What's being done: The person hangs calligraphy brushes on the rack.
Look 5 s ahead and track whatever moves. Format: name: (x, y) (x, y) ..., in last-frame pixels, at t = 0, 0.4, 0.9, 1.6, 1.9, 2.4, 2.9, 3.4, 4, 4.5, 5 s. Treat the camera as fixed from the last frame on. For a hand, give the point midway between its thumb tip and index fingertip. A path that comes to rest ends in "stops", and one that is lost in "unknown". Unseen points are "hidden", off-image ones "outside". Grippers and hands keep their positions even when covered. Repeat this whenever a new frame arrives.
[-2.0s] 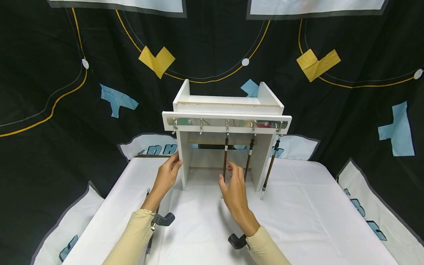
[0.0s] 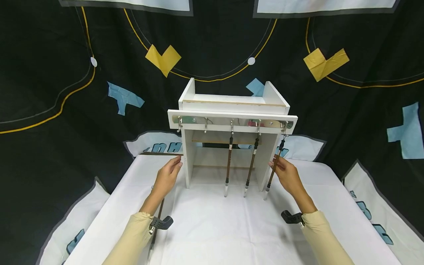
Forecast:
brown calligraphy brush with white tip: (158, 222) (158, 222) (158, 222) (158, 222) (158, 222) (158, 223) (157, 221) (158, 215) (170, 200) (186, 181) (194, 172)
left hand: (177, 159) (166, 173) (157, 191) (158, 206) (158, 208) (157, 210) (157, 209) (157, 201) (169, 185) (184, 171) (192, 165)

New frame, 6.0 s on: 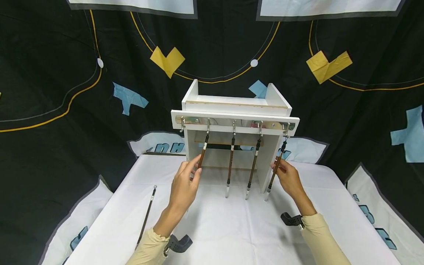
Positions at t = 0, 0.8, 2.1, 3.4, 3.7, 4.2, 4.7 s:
brown calligraphy brush with white tip: (199, 168) (202, 165) (207, 164) stops
left hand: (196, 162) (198, 161) (203, 161) (149, 195) (147, 206) stops

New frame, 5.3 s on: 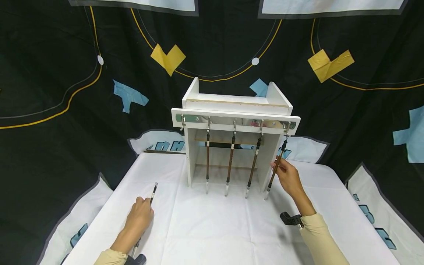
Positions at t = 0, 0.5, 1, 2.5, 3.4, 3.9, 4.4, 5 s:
dark brown calligraphy brush with white tip: (146, 216) (146, 216) (146, 216) (159, 193) (172, 173) (174, 167) stops
left hand: (146, 205) (146, 205) (145, 205) (159, 180) (169, 164) (171, 160) (172, 159) (174, 158)

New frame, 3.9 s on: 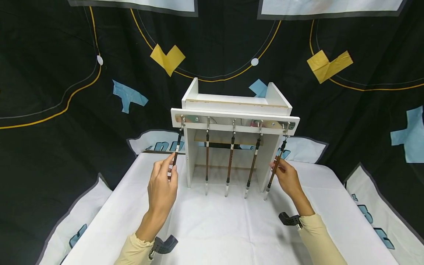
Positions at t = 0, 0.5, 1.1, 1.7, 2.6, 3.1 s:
dark brown calligraphy brush with white tip: (174, 167) (175, 166) (176, 166) (179, 165) (184, 161) (184, 161)
left hand: (170, 160) (172, 159) (173, 158) (176, 157) (179, 155) (179, 155)

